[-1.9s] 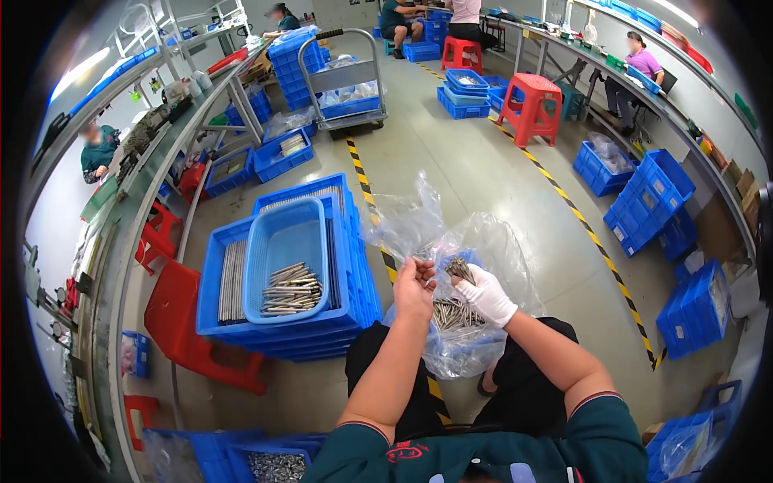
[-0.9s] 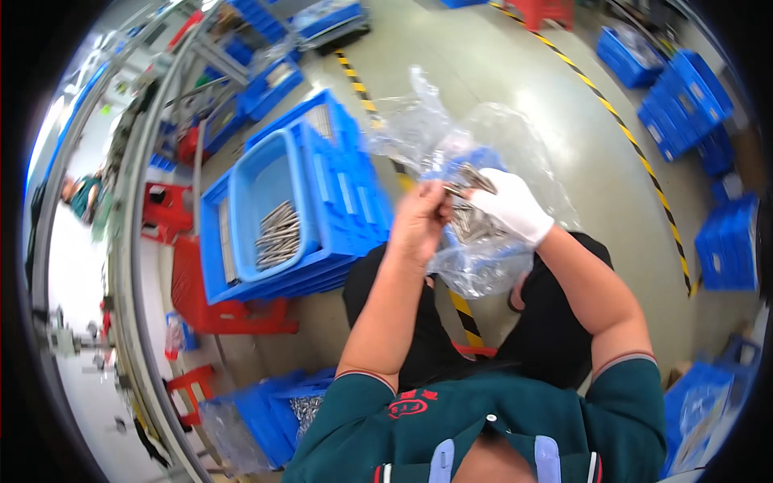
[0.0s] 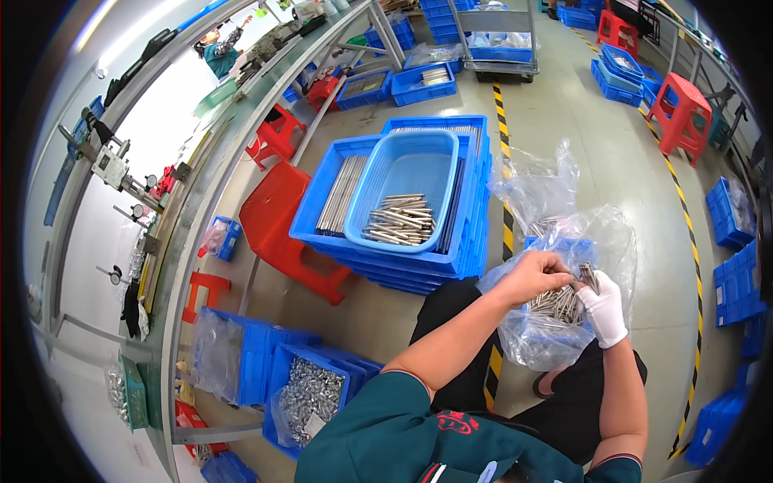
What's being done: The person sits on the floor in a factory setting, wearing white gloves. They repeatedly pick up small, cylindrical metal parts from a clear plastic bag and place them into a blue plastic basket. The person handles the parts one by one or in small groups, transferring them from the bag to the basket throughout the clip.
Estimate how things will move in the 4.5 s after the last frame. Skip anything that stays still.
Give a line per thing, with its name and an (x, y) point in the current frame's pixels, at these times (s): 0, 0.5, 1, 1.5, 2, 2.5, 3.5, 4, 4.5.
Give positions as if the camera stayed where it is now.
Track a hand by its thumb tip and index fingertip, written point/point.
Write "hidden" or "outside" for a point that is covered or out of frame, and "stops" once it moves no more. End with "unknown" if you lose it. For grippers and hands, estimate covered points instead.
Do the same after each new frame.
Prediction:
left hand: (570, 279)/(567, 280) (561, 267)/(557, 269) (553, 258)/(551, 261) (561, 275)/(559, 276) (565, 267)/(566, 269) (557, 270)/(560, 271) (554, 258)/(553, 261) (564, 273)/(561, 275) (564, 277)/(561, 276)

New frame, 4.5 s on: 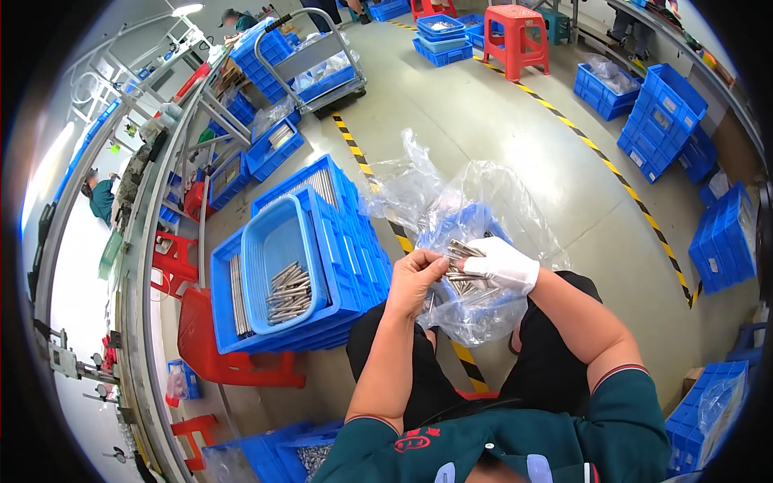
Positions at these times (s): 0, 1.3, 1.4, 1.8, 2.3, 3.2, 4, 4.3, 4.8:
bunch of metal rods: (463, 260) (464, 262) (463, 260) (453, 258) (452, 265) (460, 261) (457, 281) (458, 273) (463, 271)
left hand: (445, 262)/(443, 262) (440, 262)/(448, 255) (439, 259)/(446, 254) (440, 263)/(441, 260) (432, 259)/(432, 258) (426, 254)/(428, 254) (441, 273)/(438, 272) (442, 270)/(439, 271) (444, 265)/(446, 271)
right hand: (460, 266)/(463, 272) (460, 266)/(461, 270) (460, 262)/(462, 269) (454, 262)/(455, 267) (450, 269)/(458, 269) (454, 262)/(455, 271) (451, 282)/(458, 292) (451, 271)/(457, 287) (460, 271)/(461, 279)

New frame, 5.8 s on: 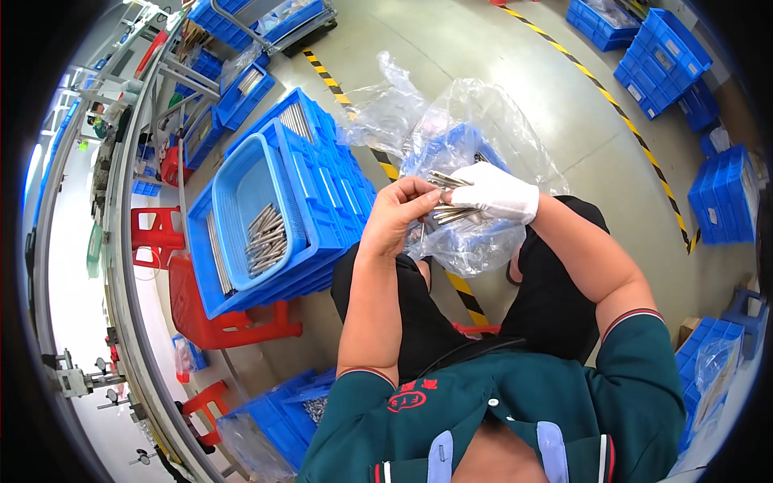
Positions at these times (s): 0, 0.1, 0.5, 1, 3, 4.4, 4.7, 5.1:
bunch of metal rods: (451, 198) (450, 200) (446, 203) (448, 203) (437, 200) (442, 206) (443, 215) (442, 217)
left hand: (434, 192)/(436, 193) (433, 192)/(434, 193) (423, 187)/(424, 184) (426, 191)/(429, 191) (421, 181)/(423, 180) (408, 182)/(410, 179) (418, 188)/(419, 184) (419, 187)/(417, 187)
right hand: (447, 198)/(450, 206) (447, 200)/(452, 207) (445, 203)/(461, 216) (447, 209)/(454, 216) (444, 205)/(441, 200) (438, 208)/(451, 220) (440, 217)/(455, 226) (438, 217)/(449, 225)

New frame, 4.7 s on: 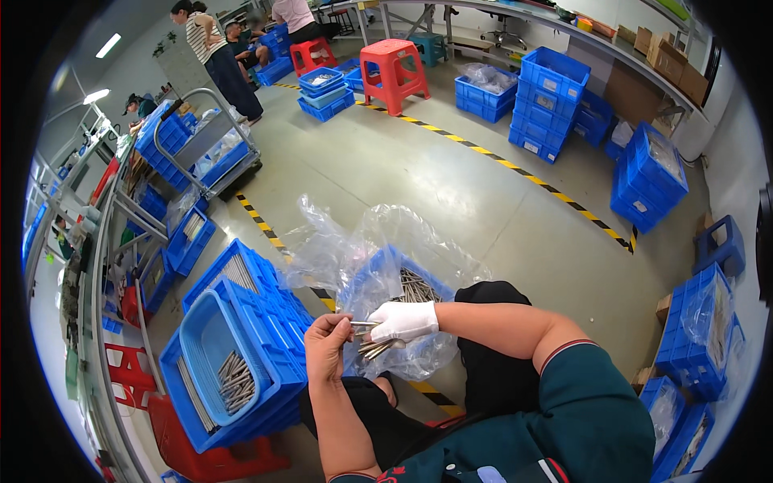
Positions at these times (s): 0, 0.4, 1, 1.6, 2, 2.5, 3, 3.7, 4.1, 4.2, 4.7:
bunch of metal rods: (373, 337) (373, 339) (370, 337) (370, 330) (371, 337) (375, 283) (367, 310) (375, 318) (377, 338) (376, 339) (362, 313)
left hand: (347, 321)/(348, 317) (348, 320)/(347, 320) (341, 319)/(350, 317) (349, 317)/(350, 312) (351, 318)/(350, 318) (348, 303)/(366, 303) (356, 301)/(365, 281) (338, 299)/(349, 303) (346, 301)/(345, 308) (351, 302)/(349, 308) (324, 303)/(332, 306)
right hand: (370, 340)/(386, 343) (368, 341)/(381, 343) (369, 338)/(378, 343) (367, 333)/(381, 339) (369, 338)/(384, 342) (356, 282)/(362, 293) (344, 301)/(351, 297) (359, 292)/(358, 303) (365, 339)/(373, 352) (367, 346)/(369, 355) (359, 318)/(370, 329)

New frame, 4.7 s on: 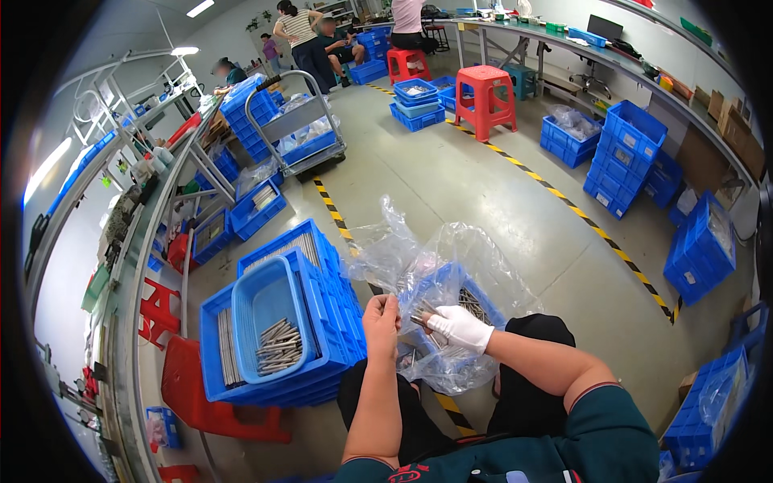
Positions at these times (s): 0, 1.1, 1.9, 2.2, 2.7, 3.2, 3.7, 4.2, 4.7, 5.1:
bunch of metal rods: (424, 315) (440, 295) (443, 293) (436, 303) (433, 308) (431, 314) (430, 315) (431, 302) (428, 315) (436, 315)
left hand: (392, 297)/(398, 302) (413, 306)/(419, 306) (415, 305)/(415, 304) (413, 304)/(412, 305) (417, 309)/(416, 309) (408, 306)/(406, 307) (416, 311)/(413, 311) (418, 310)/(417, 312) (409, 308)/(413, 310) (422, 313)/(421, 314)
right hand: (422, 318)/(427, 332) (437, 302)/(440, 297) (438, 300)/(442, 298) (432, 311)/(437, 311) (430, 312)/(436, 311) (428, 318)/(435, 316) (431, 318)/(438, 314) (433, 309)/(434, 307) (427, 317)/(427, 324) (433, 320)/(431, 323)

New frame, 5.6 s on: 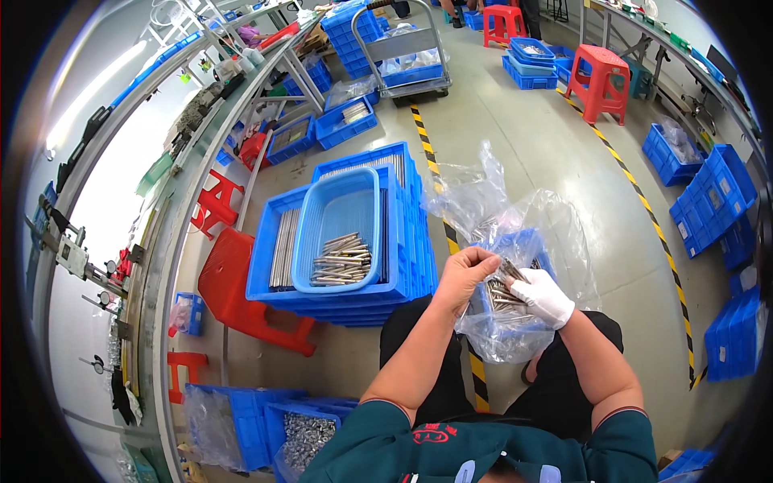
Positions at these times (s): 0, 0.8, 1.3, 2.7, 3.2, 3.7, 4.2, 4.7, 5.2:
bunch of metal rods: (511, 275) (512, 276) (504, 288) (505, 283) (504, 288) (499, 295) (505, 280) (441, 268) (324, 259)
left hand: (497, 260)/(495, 260) (504, 271)/(502, 273) (490, 258)/(489, 260) (496, 267)/(498, 267) (483, 255)/(482, 256) (495, 270)/(492, 267) (470, 251)/(471, 254) (360, 357)/(366, 364) (361, 432)/(362, 431)
right hand: (509, 279)/(507, 289) (506, 282)/(506, 292) (504, 282)/(508, 299) (501, 279)/(502, 287) (499, 283)/(504, 291) (496, 292)/(500, 297) (497, 284)/(495, 290) (430, 275)/(434, 278) (336, 269)/(338, 261)

